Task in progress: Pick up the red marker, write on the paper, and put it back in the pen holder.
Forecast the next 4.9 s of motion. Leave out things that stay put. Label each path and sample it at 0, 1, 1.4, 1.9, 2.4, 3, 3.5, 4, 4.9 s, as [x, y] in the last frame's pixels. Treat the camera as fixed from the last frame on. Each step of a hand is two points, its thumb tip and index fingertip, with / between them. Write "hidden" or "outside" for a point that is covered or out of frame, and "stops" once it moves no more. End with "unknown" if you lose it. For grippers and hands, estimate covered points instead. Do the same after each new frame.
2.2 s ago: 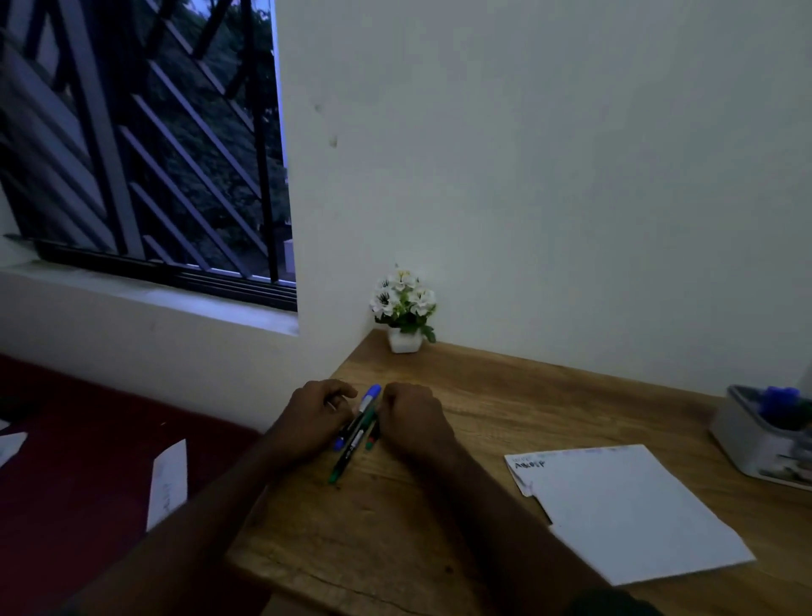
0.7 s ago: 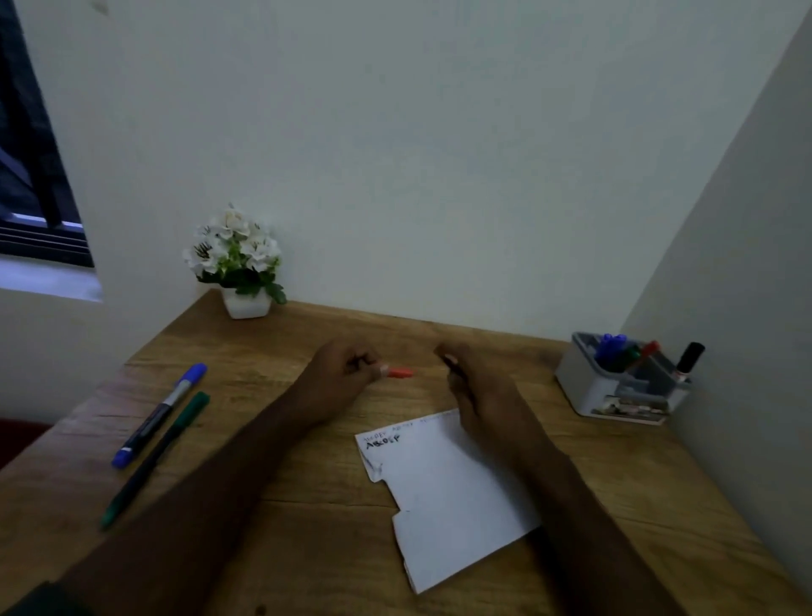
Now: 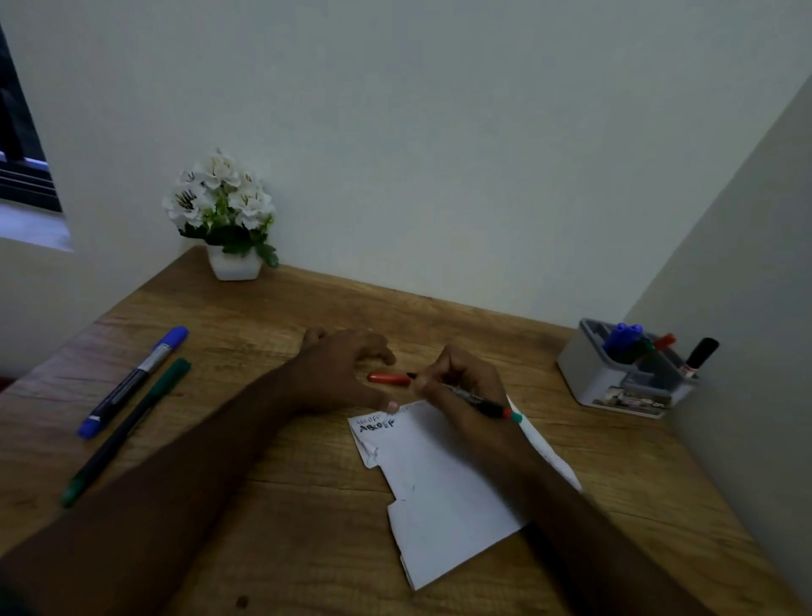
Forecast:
right hand: [419, 375]/[423, 389] [414, 402]/[428, 418] [411, 402]/[431, 417] [417, 402]/[437, 416] [420, 401]/[437, 415] [422, 397]/[440, 412] stops

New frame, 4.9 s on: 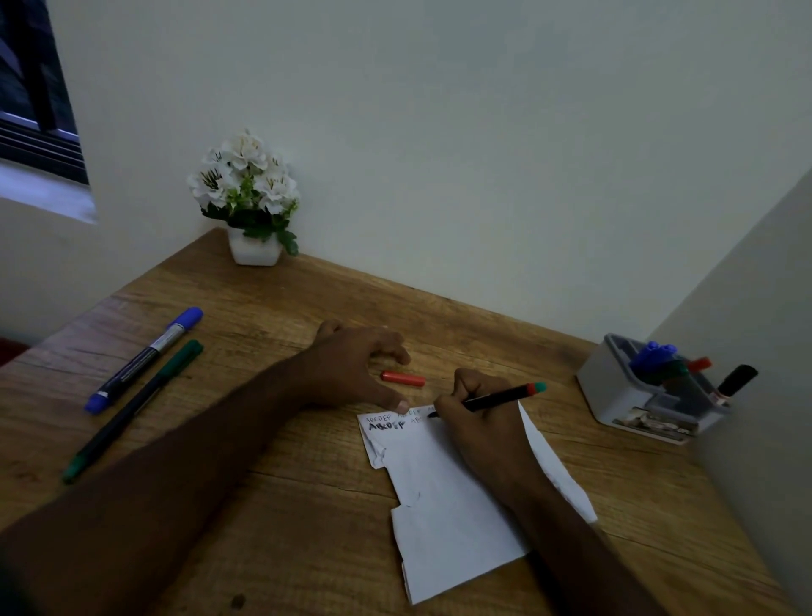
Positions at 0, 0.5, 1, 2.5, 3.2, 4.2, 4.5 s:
red marker: [487, 400] [496, 398] [490, 399] [527, 385] [506, 377] outside [790, 343]
red marker cap: [403, 378] [403, 378] [403, 378] [434, 368] [445, 375] outside outside
left hand: [412, 407]/[410, 358] [412, 407]/[409, 359] [411, 407]/[410, 359] [427, 365]/[441, 361] [448, 366]/[446, 382] [678, 340]/[663, 358] [688, 330]/[671, 345]
right hand: [440, 399]/[459, 416] [444, 400]/[465, 417] [443, 399]/[461, 415] [489, 372]/[492, 388] [457, 373]/[476, 384] outside [790, 323]/[802, 334]

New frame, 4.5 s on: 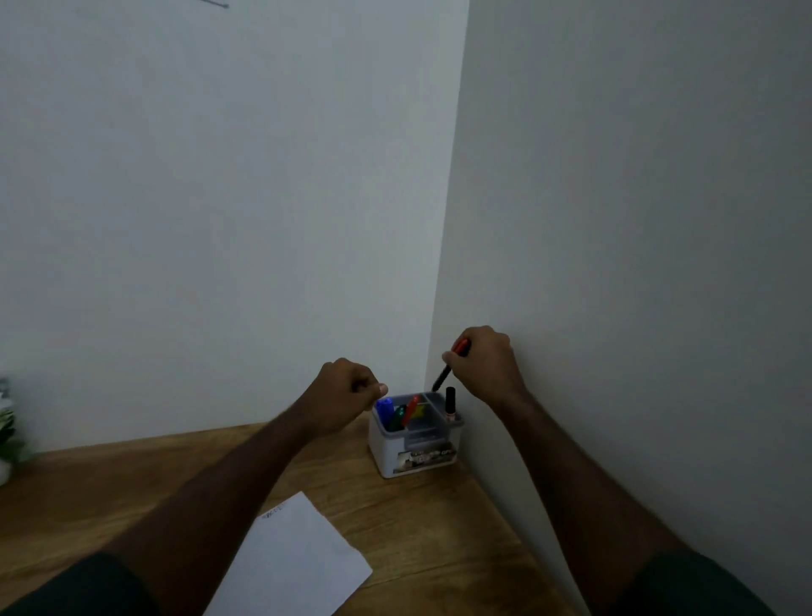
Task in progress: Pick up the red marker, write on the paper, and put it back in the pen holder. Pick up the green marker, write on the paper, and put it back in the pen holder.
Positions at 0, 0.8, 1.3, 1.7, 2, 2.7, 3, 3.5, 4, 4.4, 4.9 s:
red marker: [449, 366] [446, 387] [444, 399] stops
red marker cap: [461, 347] [452, 372] [446, 387] stops
green marker: outside outside outside outside outside [174, 526] [237, 500] [278, 460] [280, 461] [259, 483] [286, 524]
green marker cap: hidden hidden hidden hidden hidden [157, 521] [214, 495] [202, 471] [185, 480] [207, 521] [201, 532]
left hand: [385, 385]/[379, 400] [346, 387]/[338, 401] [36, 502]/[12, 537] outside outside [130, 530]/[135, 524] [211, 502]/[220, 489] [182, 480]/[193, 481] [171, 485]/[178, 492] [197, 523]/[199, 521] [205, 548]/[209, 512]
right hand: [446, 352]/[457, 356] [396, 363]/[402, 366] [68, 528]/[87, 527] outside outside [147, 526]/[166, 526] [218, 504]/[232, 498] [262, 442]/[256, 456] [280, 432]/[263, 442] [267, 487]/[246, 468] [227, 537]/[229, 541]

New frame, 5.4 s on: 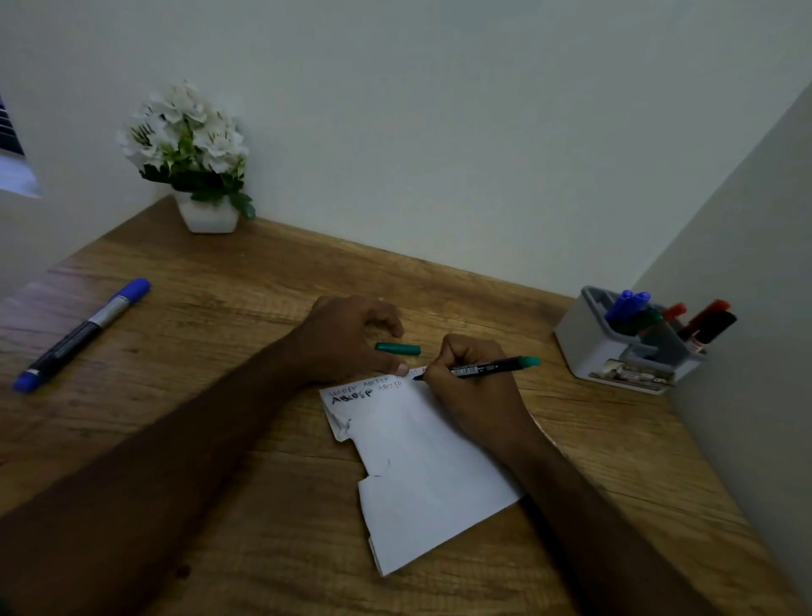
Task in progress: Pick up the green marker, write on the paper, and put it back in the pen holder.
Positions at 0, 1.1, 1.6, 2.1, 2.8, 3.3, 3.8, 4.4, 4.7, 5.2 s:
right hand: [428, 368]/[444, 385] [429, 370]/[449, 386] [432, 368]/[454, 384] [430, 368]/[453, 382] [434, 367]/[457, 381] stops

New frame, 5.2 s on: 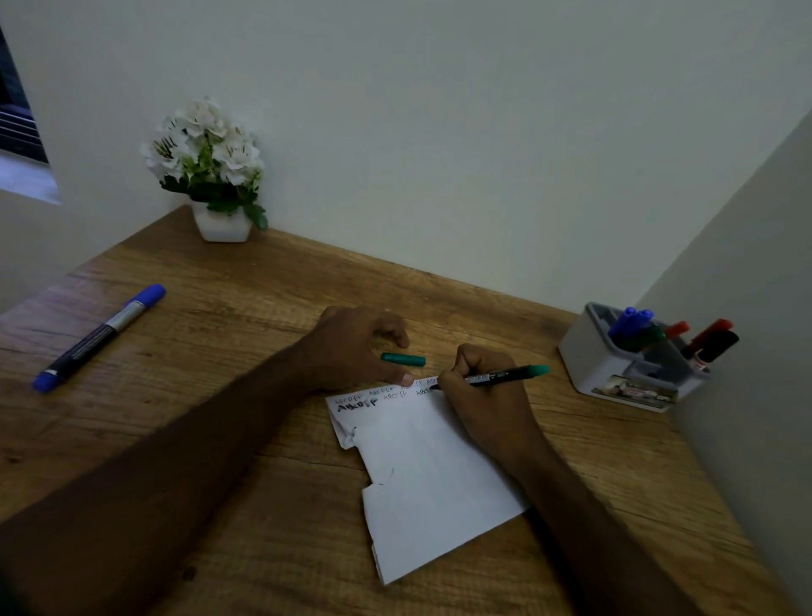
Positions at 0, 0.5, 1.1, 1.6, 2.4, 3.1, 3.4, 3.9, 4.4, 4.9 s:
green marker: [490, 378] [494, 378] [492, 378] [516, 374] [536, 362] [502, 366] [498, 366] [501, 350] [692, 338] [765, 293]
green marker cap: [403, 359] [403, 359] [403, 359] [403, 359] [433, 334] [441, 356] [441, 360] [457, 335] [705, 290] [783, 257]
left hand: [415, 377]/[410, 343] [415, 377]/[409, 343] [414, 377]/[409, 343] [414, 377]/[411, 345] [422, 337]/[437, 334] [430, 351]/[441, 352] [433, 354]/[437, 357] [454, 341]/[460, 328] [644, 299]/[633, 283] [654, 267]/[639, 272]
right hand: [443, 376]/[465, 391] [450, 377]/[468, 393] [447, 377]/[465, 393] [465, 367]/[479, 386] [502, 349]/[497, 354] [458, 355]/[457, 370] [458, 359]/[456, 374] [507, 348]/[509, 352] [670, 318]/[718, 256] [748, 278]/[786, 239]

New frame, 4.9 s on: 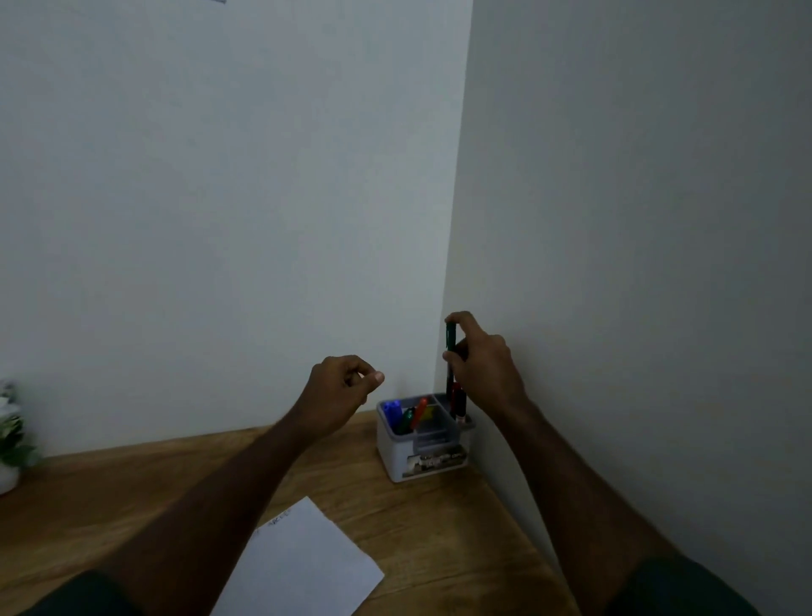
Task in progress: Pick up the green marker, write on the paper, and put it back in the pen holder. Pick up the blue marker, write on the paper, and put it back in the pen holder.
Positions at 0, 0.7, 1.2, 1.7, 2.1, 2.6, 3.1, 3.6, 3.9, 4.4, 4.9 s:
green marker: [450, 362] [448, 384] [446, 399] stops
green marker cap: [450, 335] [447, 368] [445, 390] stops
blue marker: outside outside outside outside outside [227, 517] [231, 520] [252, 482] [283, 512] [278, 517] [270, 522]
blue marker cap: outside outside outside outside outside [243, 500] [239, 510] [233, 518] [233, 535] [238, 541] [238, 540]
left hand: [378, 372]/[376, 377] [352, 395]/[350, 401] [88, 503]/[79, 526] outside outside [233, 507]/[233, 507] [234, 510]/[243, 508] [217, 513]/[223, 524] [233, 544]/[237, 520] [229, 555]/[245, 517] [226, 555]/[246, 516]
right hand: [446, 353]/[449, 323] [418, 369]/[415, 368] [127, 510]/[124, 509] outside outside [236, 509]/[250, 508] [231, 517]/[243, 510] [282, 484]/[275, 473] [274, 486]/[269, 505] [272, 531]/[280, 537] [269, 531]/[276, 540]

